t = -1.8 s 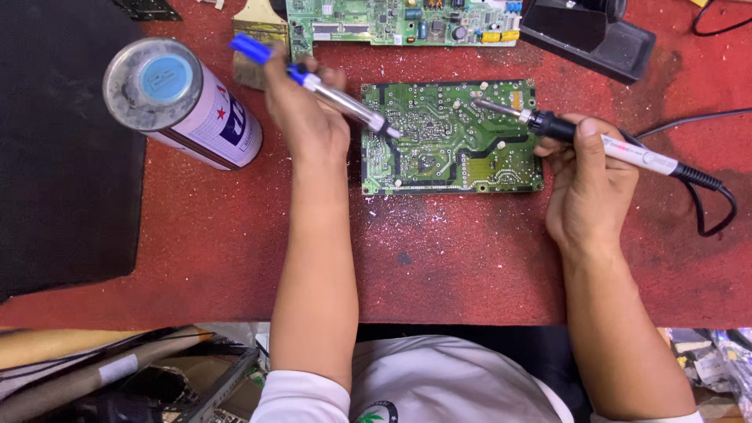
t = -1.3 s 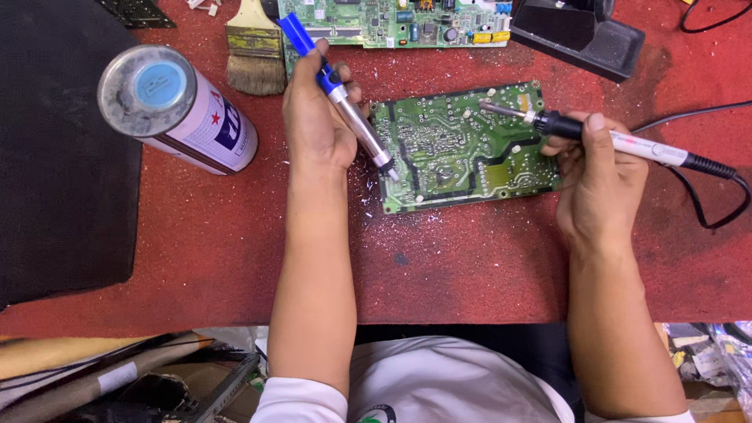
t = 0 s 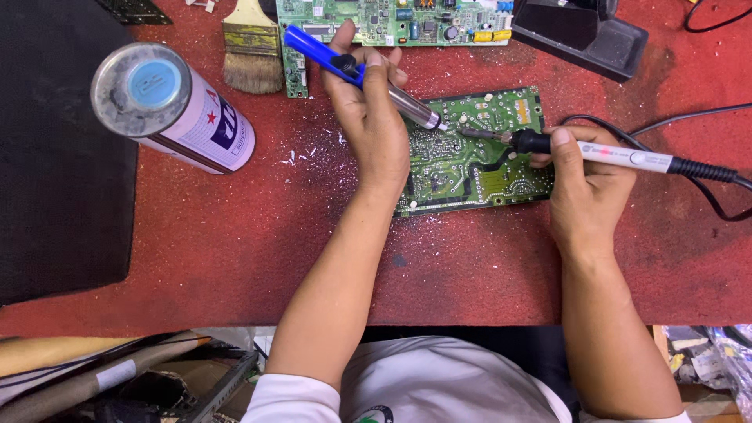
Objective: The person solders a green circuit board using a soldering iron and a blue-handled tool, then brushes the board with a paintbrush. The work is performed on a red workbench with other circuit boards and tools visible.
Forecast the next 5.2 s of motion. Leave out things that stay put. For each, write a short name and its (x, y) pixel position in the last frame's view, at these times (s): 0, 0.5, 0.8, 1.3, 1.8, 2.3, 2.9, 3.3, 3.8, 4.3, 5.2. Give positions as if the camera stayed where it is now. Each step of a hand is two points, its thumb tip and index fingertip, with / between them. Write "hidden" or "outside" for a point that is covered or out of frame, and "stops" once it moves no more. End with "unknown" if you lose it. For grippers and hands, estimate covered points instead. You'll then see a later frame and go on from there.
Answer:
white and black soldering iron: (590, 152) (581, 154) (582, 131) (582, 110) (588, 134) (592, 137) (591, 137) (619, 131) (608, 126) stops
blue and silver desoldering pump: (368, 80) (364, 77) (368, 79) (372, 79) (372, 82) (375, 82) (383, 81) (477, 64) (292, 88) (275, 72) (285, 75)
left hand: (373, 60)/(349, 30) (371, 59)/(349, 28) (375, 60)/(352, 28) (377, 60)/(354, 30) (373, 61)/(354, 33) (375, 60)/(356, 34) (392, 64)/(370, 30) (492, 69)/(476, 14) (254, 65)/(317, 96) (282, 50)/(217, 5) (287, 49)/(270, 18)
right hand: (560, 131)/(556, 135) (547, 135)/(542, 136) (536, 118)/(536, 124) (529, 101)/(532, 117) (549, 116)/(547, 127) (568, 116)/(557, 131) (567, 116)/(559, 132) (616, 110)/(581, 132) (602, 104)/(577, 124) (606, 106)/(578, 124) (606, 104)/(574, 111)

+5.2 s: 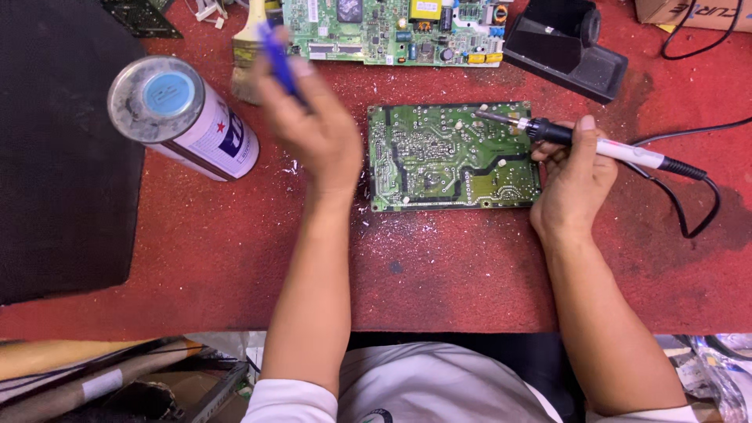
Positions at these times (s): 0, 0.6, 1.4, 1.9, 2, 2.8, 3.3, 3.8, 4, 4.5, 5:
green circuit board with solder side showing: (454, 156) (454, 156) (455, 154) (472, 102) (470, 103) (448, 142) (448, 147) stops
white and black soldering iron: (593, 143) (598, 141) (607, 132) (641, 128) (634, 128) (702, 113) (672, 49) (667, 38) stops
blue and silver desoldering pump: (294, 88) (296, 87) (347, 111) (332, 97) (333, 97) (342, 101) (333, 118) (269, 41) (255, 32) (408, 116) (317, 166)
paintbrush with cream and blue handle: (255, 29) (255, 29) (255, 29) (255, 29) (255, 29) (255, 29) (255, 29) (255, 4) outside (494, 80) (453, 114)
left hand: (297, 65)/(282, 36) (302, 56)/(274, 24) (368, 98)/(356, 123) (367, 70)/(365, 58) (364, 71)/(362, 54) (362, 98)/(358, 104) (358, 99)/(346, 104) (285, 35)/(217, 5) (275, 32)/(244, 20) (446, 125)/(461, 68) (378, 216)/(307, 82)
right hand: (590, 122)/(560, 128) (597, 119)/(568, 128) (608, 107)/(573, 117) (653, 111)/(613, 109) (642, 111)/(605, 109) (715, 79)/(678, 86) (673, 21)/(641, 42) (622, 50)/(596, 77) (593, 84)/(587, 111) (476, 97)/(480, 49) (465, 99)/(453, 104)

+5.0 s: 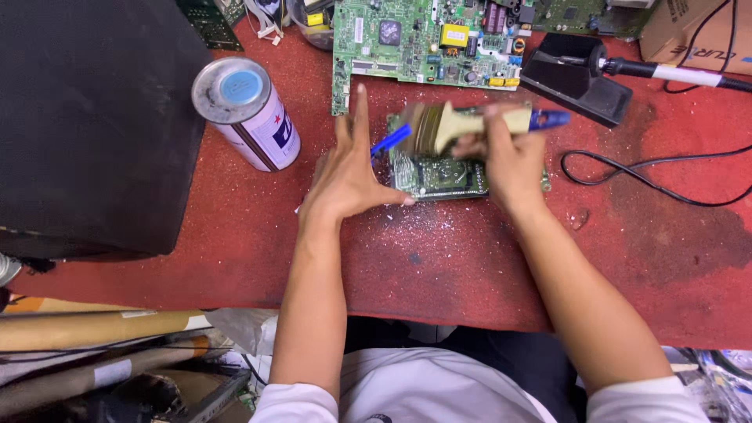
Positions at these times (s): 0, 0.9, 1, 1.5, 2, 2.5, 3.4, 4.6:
green circuit board with solder side showing: (465, 161) (471, 155) (470, 155) (470, 157) (470, 157) (472, 156) (473, 158) (473, 146)
blue and silver desoldering pump: (358, 159) (367, 171) (368, 169) (369, 171) (368, 172) (367, 170) (361, 165) (367, 173)
paintbrush with cream and blue handle: (479, 123) (583, 132) (536, 136) (556, 127) (602, 122) (597, 118) (485, 109) (505, 157)
left hand: (406, 208)/(358, 87) (417, 211)/(386, 97) (418, 212)/(384, 97) (420, 212)/(385, 100) (421, 211)/(386, 99) (418, 208)/(383, 99) (415, 203)/(364, 87) (414, 205)/(390, 113)
right hand: (490, 112)/(479, 115) (596, 113)/(595, 117) (547, 120)/(543, 126) (565, 113)/(563, 117) (614, 108)/(615, 107) (609, 102)/(605, 105) (493, 96)/(483, 102) (510, 147)/(507, 146)

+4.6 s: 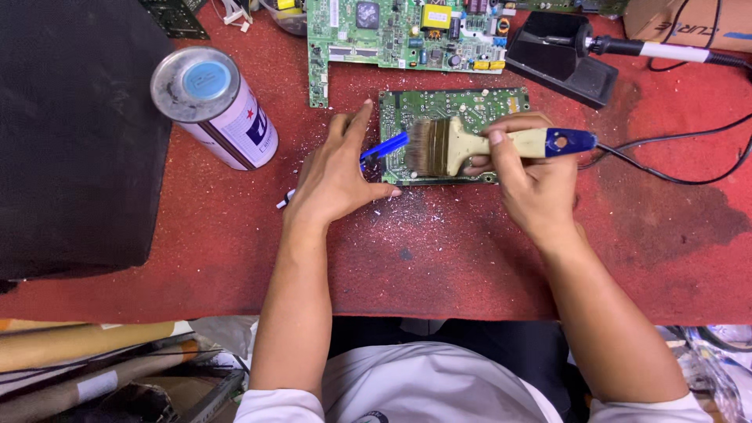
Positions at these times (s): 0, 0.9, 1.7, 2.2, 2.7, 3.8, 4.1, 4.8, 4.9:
green circuit board with solder side showing: (456, 132) (456, 135) (462, 135) (462, 156) stops
blue and silver desoldering pump: (347, 167) (354, 171) (358, 169) (359, 175) (361, 177) stops
paintbrush with cream and blue handle: (491, 145) (608, 150) (593, 109) (575, 126) (555, 99) (565, 97) (558, 106) (612, 131) (642, 139)
left hand: (398, 198)/(368, 102) (409, 191)/(381, 125) (411, 191)/(389, 122) (417, 217)/(385, 110) (416, 215)/(384, 125) (418, 214)/(387, 128) (419, 217)/(387, 129) stops
right hand: (496, 134)/(493, 132) (624, 128)/(617, 140) (624, 101)/(617, 100) (608, 129)/(604, 122) (563, 83)/(564, 86) (570, 88)/(574, 85) (561, 99)/(565, 92) (619, 120)/(618, 119) (655, 123)/(651, 127)

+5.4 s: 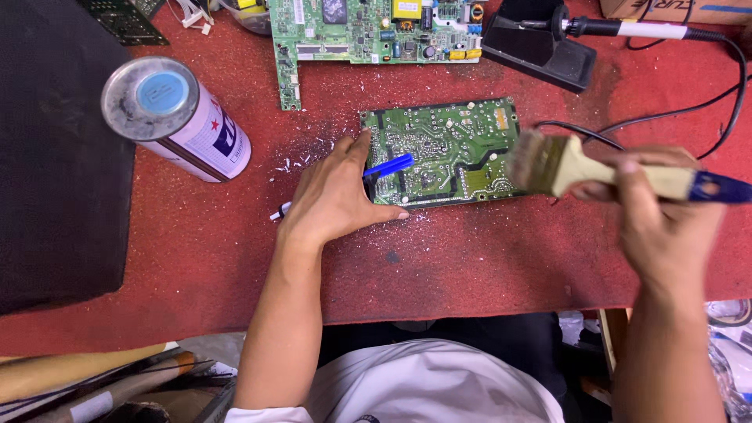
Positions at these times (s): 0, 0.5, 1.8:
paintbrush with cream and blue handle: (616, 175) (630, 188) (553, 202)
left hand: (405, 218)/(365, 129) (405, 219)/(365, 129) (405, 229)/(363, 112)
right hand: (629, 162)/(619, 166) (650, 172)/(636, 178) (558, 192)/(551, 194)

